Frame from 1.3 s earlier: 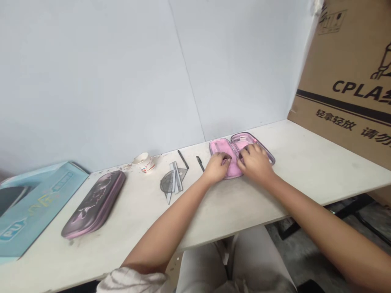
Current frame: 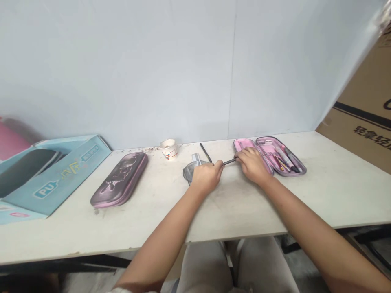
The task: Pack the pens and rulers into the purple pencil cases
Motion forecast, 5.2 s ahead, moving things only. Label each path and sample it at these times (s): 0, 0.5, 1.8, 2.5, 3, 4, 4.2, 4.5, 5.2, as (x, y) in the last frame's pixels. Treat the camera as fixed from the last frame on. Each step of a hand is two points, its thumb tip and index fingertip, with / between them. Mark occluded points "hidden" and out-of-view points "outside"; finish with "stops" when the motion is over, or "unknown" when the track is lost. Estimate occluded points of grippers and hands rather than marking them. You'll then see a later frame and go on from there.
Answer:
black capped pen: (230, 162) (231, 156) (230, 158) (233, 163) (231, 160) (230, 161) (234, 159) (230, 166) (279, 140)
left hand: (224, 168)/(220, 168) (223, 169)/(217, 168) (227, 169)/(224, 160) (224, 169)/(223, 157) (214, 165)/(215, 164) (216, 166)/(218, 165) (215, 165)/(217, 164) (218, 170)/(221, 170) (263, 165)/(261, 154)
right hand: (238, 159)/(235, 160) (242, 161)/(241, 158) (240, 163)/(238, 161) (239, 165)/(239, 162) (243, 161)/(241, 160) (243, 162)/(240, 161) (246, 160)/(243, 159) (239, 166)/(237, 166) (280, 148)/(282, 147)

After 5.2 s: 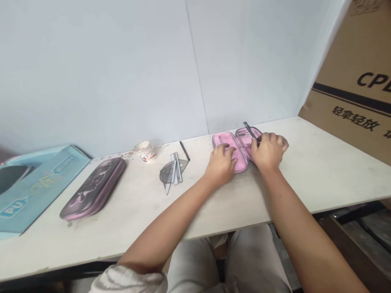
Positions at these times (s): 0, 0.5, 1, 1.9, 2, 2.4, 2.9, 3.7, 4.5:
black capped pen: (252, 133) (250, 143) (256, 153) stops
flat black pen: (185, 151) (185, 151) (185, 151) (228, 140) (246, 136) (254, 143) (260, 151) stops
left hand: (236, 161)/(235, 150) (210, 165)/(209, 158) (184, 172)/(185, 168) (234, 165)/(233, 151) (249, 161)/(249, 148) (259, 155)/(258, 150) (193, 170)/(194, 160) (165, 183)/(168, 175) (159, 177)/(164, 177)
right hand: (253, 141)/(258, 140) (250, 146)/(254, 144) (187, 158)/(193, 155) (235, 153)/(238, 154) (251, 150)/(254, 151) (264, 149)/(266, 149) (263, 153)/(266, 151) (165, 190)/(174, 183) (168, 189)/(171, 187)

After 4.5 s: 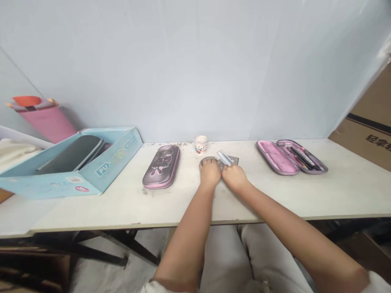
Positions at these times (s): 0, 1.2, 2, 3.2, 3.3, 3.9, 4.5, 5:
narrow clear set square: (225, 160) (273, 151) stops
clear straight ruler: (226, 158) (226, 158) (222, 156) (278, 146) (278, 147) (277, 154) stops
clear triangular set square: (233, 161) (233, 161) (233, 161) (233, 161) (233, 161) (231, 157) (242, 156) (271, 150)
left hand: (219, 161)/(218, 163) (274, 154)/(269, 149) (231, 163)/(230, 156) (279, 160)/(279, 158) (278, 161)/(279, 158) (235, 153)/(232, 149) (241, 151)/(247, 153) (280, 159)/(275, 153)
right hand: (227, 172)/(225, 173) (279, 155)/(273, 151) (235, 168)/(233, 166) (281, 157)/(277, 159) (281, 157)/(277, 159) (256, 156)/(254, 153) (249, 159)/(247, 158) (280, 153)/(278, 153)

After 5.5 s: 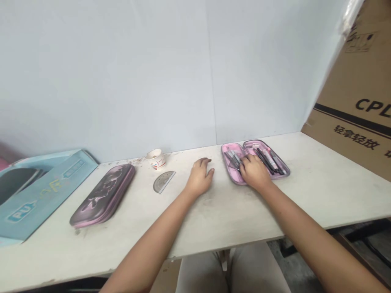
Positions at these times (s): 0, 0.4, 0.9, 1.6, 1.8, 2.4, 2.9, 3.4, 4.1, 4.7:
purple pencil case: (255, 161) (255, 161) (255, 161) (242, 166) (233, 176) (225, 177) (222, 166) (206, 162) (214, 171) (215, 177)
gray clear protractor: (163, 181) (164, 183) (183, 173) (234, 174) (235, 189) (233, 190) hidden hidden hidden hidden
left hand: (213, 170)/(212, 161) (162, 168)/(164, 172) (178, 169)/(183, 167) (222, 182)/(227, 177) (231, 201)/(229, 192) (235, 206)/(226, 183) (235, 164)/(222, 156) (206, 151)/(198, 155) (226, 164)/(213, 161) (222, 161)/(218, 165)
right hand: (242, 164)/(241, 161) (177, 190)/(181, 181) (192, 178)/(193, 176) (277, 157)/(278, 159) (258, 160)/(258, 165) (245, 154)/(242, 156) (250, 156)/(245, 155) (224, 170)/(224, 177) (256, 162)/(256, 165) (220, 158)/(223, 162)

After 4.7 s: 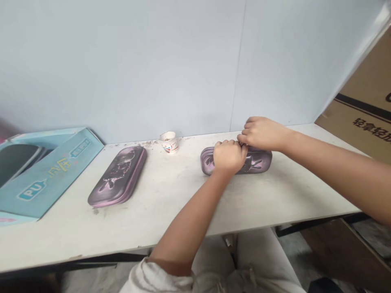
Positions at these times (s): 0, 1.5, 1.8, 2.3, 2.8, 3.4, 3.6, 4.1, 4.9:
purple pencil case: (237, 160) (315, 140) (319, 138) (255, 153) (182, 162) (177, 155) stops
purple pencil case: (118, 175) (118, 175) (118, 175) (118, 175) (118, 175) (94, 209) (98, 221) (160, 166) (259, 129)
left hand: (244, 144)/(237, 149) (321, 92)/(321, 99) (303, 112)/(308, 114) (256, 156)/(249, 146) (176, 170)/(172, 160) (103, 181)/(113, 194) (102, 204)/(121, 195) (175, 155)/(169, 149) (238, 119)/(252, 119)
right hand: (242, 141)/(244, 146) (346, 122)/(351, 104) (360, 125)/(367, 108) (264, 158)/(261, 148) (185, 169)/(190, 158) (111, 202)/(119, 201) (121, 166)/(111, 170) (194, 123)/(193, 130) (266, 167)/(260, 170)

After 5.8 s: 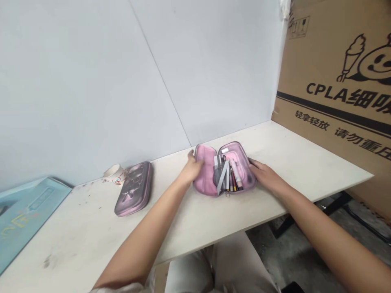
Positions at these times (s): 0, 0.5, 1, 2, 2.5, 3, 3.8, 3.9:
purple pencil case: (223, 169) (226, 159) (191, 164) (185, 154) (157, 163) (192, 155) (252, 160) (242, 157)
left hand: (207, 156)/(199, 151) (241, 145)/(233, 133) (185, 154)/(186, 147) (161, 147)/(185, 143) unknown
right hand: (248, 164)/(242, 157) (248, 165)/(245, 140) (189, 168)/(182, 152) (200, 145)/(197, 141) (171, 185)/(179, 193) (228, 124)/(233, 136) (250, 153)/(254, 146) (241, 149)/(246, 144)

